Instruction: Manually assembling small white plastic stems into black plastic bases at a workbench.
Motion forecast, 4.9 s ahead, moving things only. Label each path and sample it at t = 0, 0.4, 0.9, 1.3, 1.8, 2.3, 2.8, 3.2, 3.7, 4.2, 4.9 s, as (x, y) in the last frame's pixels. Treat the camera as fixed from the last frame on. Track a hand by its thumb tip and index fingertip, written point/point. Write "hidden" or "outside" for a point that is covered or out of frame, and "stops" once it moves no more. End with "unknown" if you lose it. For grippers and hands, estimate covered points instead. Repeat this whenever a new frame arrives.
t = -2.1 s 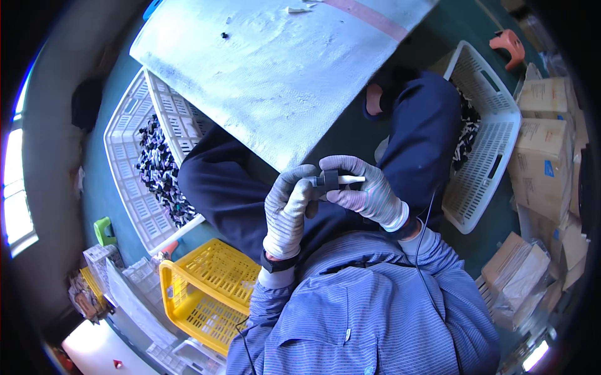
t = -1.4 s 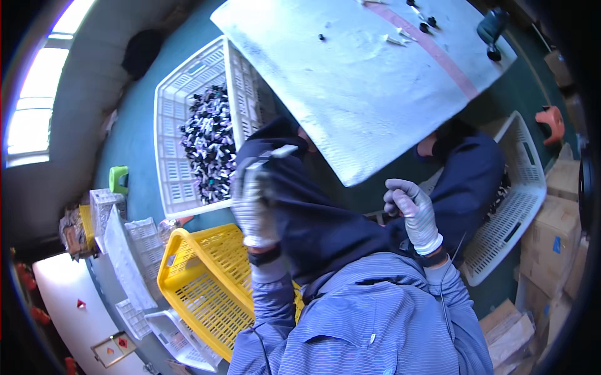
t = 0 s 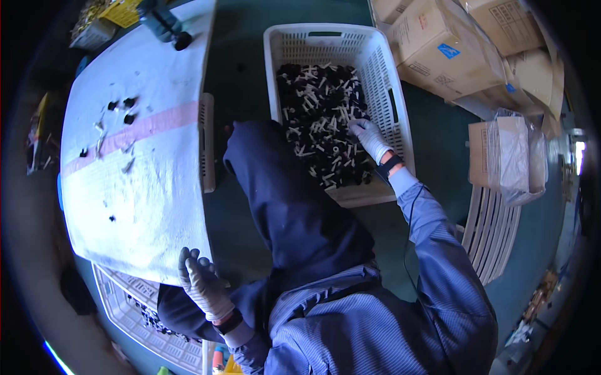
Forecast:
green pump nozzle: hidden hidden hidden hidden hidden hidden hidden hidden hidden (309, 96) (173, 114)
black plastic cap: hidden hidden hidden hidden hidden hidden hidden hidden hidden (302, 92) (162, 124)
left hand: (189, 262)/(185, 249) (181, 240)/(176, 234) (179, 235)/(177, 233) (181, 236)/(179, 232) (177, 239)/(176, 240) (176, 235)/(175, 234) (180, 241)/(176, 241) (177, 244)/(173, 244) (183, 234)/(178, 235) (182, 233)/(181, 229) (150, 241)/(151, 234)
right hand: (350, 125)/(348, 124) (350, 141)/(353, 141) (340, 119)/(344, 112) (334, 127)/(338, 123) (326, 94)/(330, 91) (312, 87)/(318, 82) (322, 106)/(330, 102) (302, 94)/(305, 90) (290, 97)/(295, 93) (301, 100)/(301, 92) (171, 127)/(175, 120)

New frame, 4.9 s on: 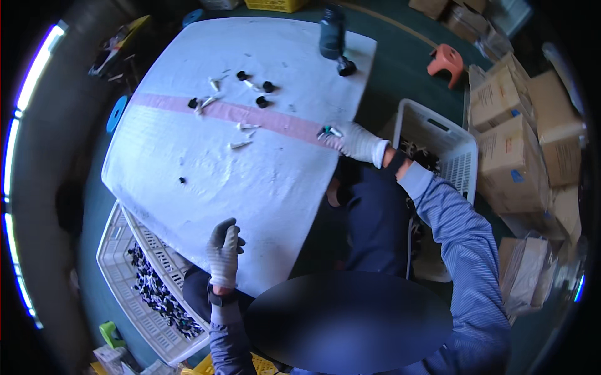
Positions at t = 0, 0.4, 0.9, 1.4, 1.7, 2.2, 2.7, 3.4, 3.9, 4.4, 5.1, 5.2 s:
green pump nozzle: (327, 130) (265, 149) (261, 153) (257, 154) (228, 194) (227, 194) (226, 194) (225, 194) hidden hidden hidden hidden
black plastic cap: (321, 134) (262, 152) (254, 159) stops
black plastic cap: (262, 102) (262, 102) (262, 102) (262, 102) (262, 102) (262, 102) (262, 102) (265, 105) (229, 141) hidden hidden hidden
white plastic stem: (252, 85) (252, 85) (252, 85) (252, 85) (252, 85) (252, 85) (252, 85) (266, 99) (233, 129) (226, 202) (233, 179) (236, 182)
left hand: (232, 227)/(233, 220) (229, 211)/(230, 205) (232, 196)/(230, 187) (232, 196)/(225, 184) (231, 195)/(223, 181) (230, 192)/(223, 180) (229, 197)/(223, 184) (229, 193)/(223, 182) (220, 186)/(224, 179) (218, 193)/(234, 194) (219, 193)/(226, 186) (222, 193)/(227, 187)
right hand: (321, 141)/(321, 135) (267, 155)/(267, 143) (272, 159)/(264, 143) (260, 157)/(252, 140) (260, 164)/(256, 155) (270, 115)/(272, 111) (256, 86)/(261, 78) (270, 103)/(274, 96) (237, 143)/(239, 134) (234, 207)/(228, 191) (232, 177)/(231, 180) (233, 181)/(230, 182)

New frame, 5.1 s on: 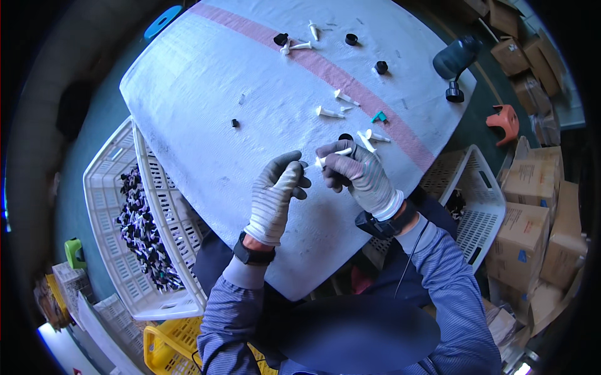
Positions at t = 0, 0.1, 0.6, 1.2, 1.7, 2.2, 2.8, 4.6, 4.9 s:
black plastic cap: hidden hidden (298, 164) (282, 163) (306, 166) (305, 174) (300, 166) (335, 81) (335, 81)
black plastic cap: (381, 67) (381, 67) (381, 67) (381, 67) (381, 67) (381, 67) (381, 67) (364, 75) (301, 131)
white plastic stem: (331, 158) (326, 161) (309, 164) (302, 171) (319, 170) (316, 173) (313, 175) (353, 123) (309, 159)
left hand: (295, 163)/(299, 155) (298, 165)/(300, 157) (289, 167)/(293, 148) (269, 163)/(279, 147) (304, 173)/(289, 146) (311, 189)/(287, 151) (310, 174)/(298, 149) (348, 80)/(347, 73) (266, 131)/(291, 129)
right hand: (330, 155)/(320, 155) (327, 160)/(317, 157) (321, 174)/(310, 155) (306, 181)/(309, 169) (314, 178)/(314, 170) (312, 188)/(305, 175) (312, 184)/(317, 185) (356, 140)/(347, 140) (316, 171)/(311, 169)

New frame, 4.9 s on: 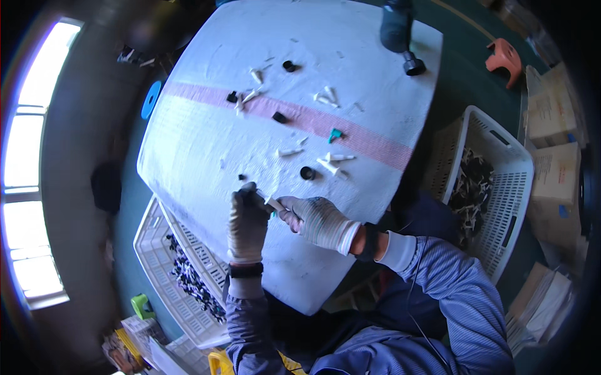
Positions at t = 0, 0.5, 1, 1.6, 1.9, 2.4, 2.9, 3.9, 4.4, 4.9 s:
black plastic cap: (250, 190) (234, 213) (250, 216) (253, 226) (254, 231) (256, 238) (278, 247) hidden hidden hidden
white plastic stem: (274, 203) (258, 215) (268, 217) (267, 225) (267, 229) (267, 235) hidden hidden hidden hidden
left hand: (231, 196)/(251, 186) (225, 206)/(244, 202) (245, 211)/(264, 206) (235, 225)/(250, 214) (232, 224)/(247, 214) (273, 235)/(267, 223) (296, 242)/(288, 231) (304, 234)/(292, 223) (309, 236)/(300, 226) (309, 239)/(301, 229)
right hand: (283, 211)/(283, 209) (267, 224)/(271, 221) (273, 222)/(277, 218) (263, 236)/(263, 229) (256, 236)/(262, 232) (278, 241)/(278, 233) (309, 244)/(305, 235) (269, 265)/(275, 252) (263, 259)/(270, 250) (266, 261)/(265, 254)

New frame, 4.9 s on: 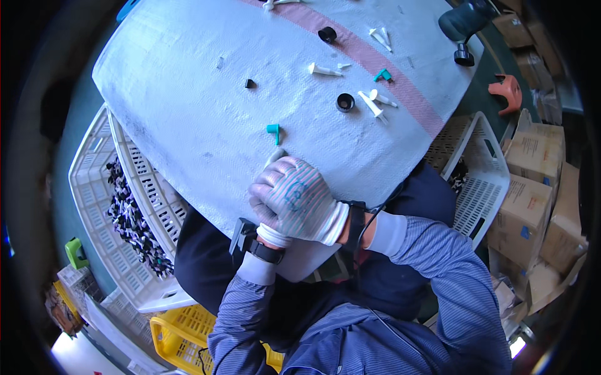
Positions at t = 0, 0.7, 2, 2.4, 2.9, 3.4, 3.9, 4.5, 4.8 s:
green pump nozzle: (274, 131) (274, 131) (277, 121) (284, 130) (273, 184) hidden hidden hidden hidden
black plastic cap: hidden hidden (272, 182) (273, 180) (276, 182) (280, 176) (283, 171) hidden hidden
left hand: (312, 185)/(302, 171) (314, 179)/(306, 170) (296, 170)/(284, 177) (295, 167)/(282, 172) (294, 174)/(285, 167) (295, 175)/(287, 171) (300, 172)/(290, 156) (307, 164)/(298, 144) (311, 168)/(305, 149)
right hand: (261, 206)/(263, 196) (264, 201)/(256, 186) (275, 129)/(281, 117) (281, 138)/(285, 123) (280, 187)/(259, 175) (285, 192)/(262, 181) (274, 177)/(267, 157) (235, 204)/(239, 188) (232, 204)/(240, 188)

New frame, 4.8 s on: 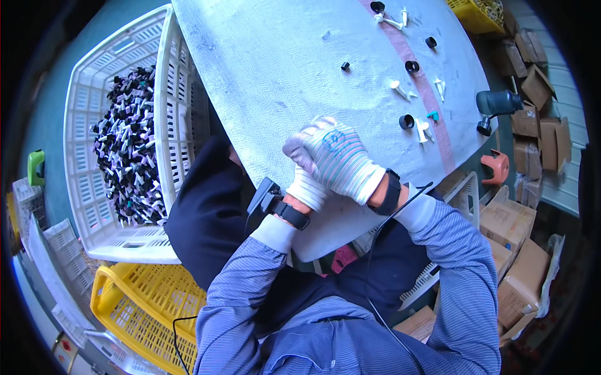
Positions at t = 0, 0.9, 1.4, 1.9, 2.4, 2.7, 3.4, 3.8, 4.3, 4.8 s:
green pump nozzle: hidden (309, 126) (148, 128) hidden hidden hidden hidden hidden hidden hidden
black plastic cap: hidden (317, 137) (167, 127) hidden hidden hidden hidden hidden hidden hidden
white plastic stem: (394, 23) (394, 23) (394, 23) (394, 23) (394, 23) (394, 23) (394, 23) (394, 23) (399, 25) (449, 93)
left hand: (345, 160)/(344, 142) (344, 137)/(340, 134) (154, 114)/(172, 113) (202, 103)/(202, 90) (347, 101)/(348, 93) (355, 112)/(355, 106) (374, 69)/(371, 63) (382, 21)/(388, 13) (396, 28)/(394, 23) (450, 95)/(445, 85)
right hand: (288, 159)/(295, 148) (380, 141)/(368, 131) (386, 165)/(376, 158) (383, 170)/(371, 166) (425, 168)/(416, 163) (445, 130)/(441, 126) (428, 116)/(429, 106) (424, 115)/(424, 108) (429, 109)/(427, 106) (442, 103)/(443, 93)

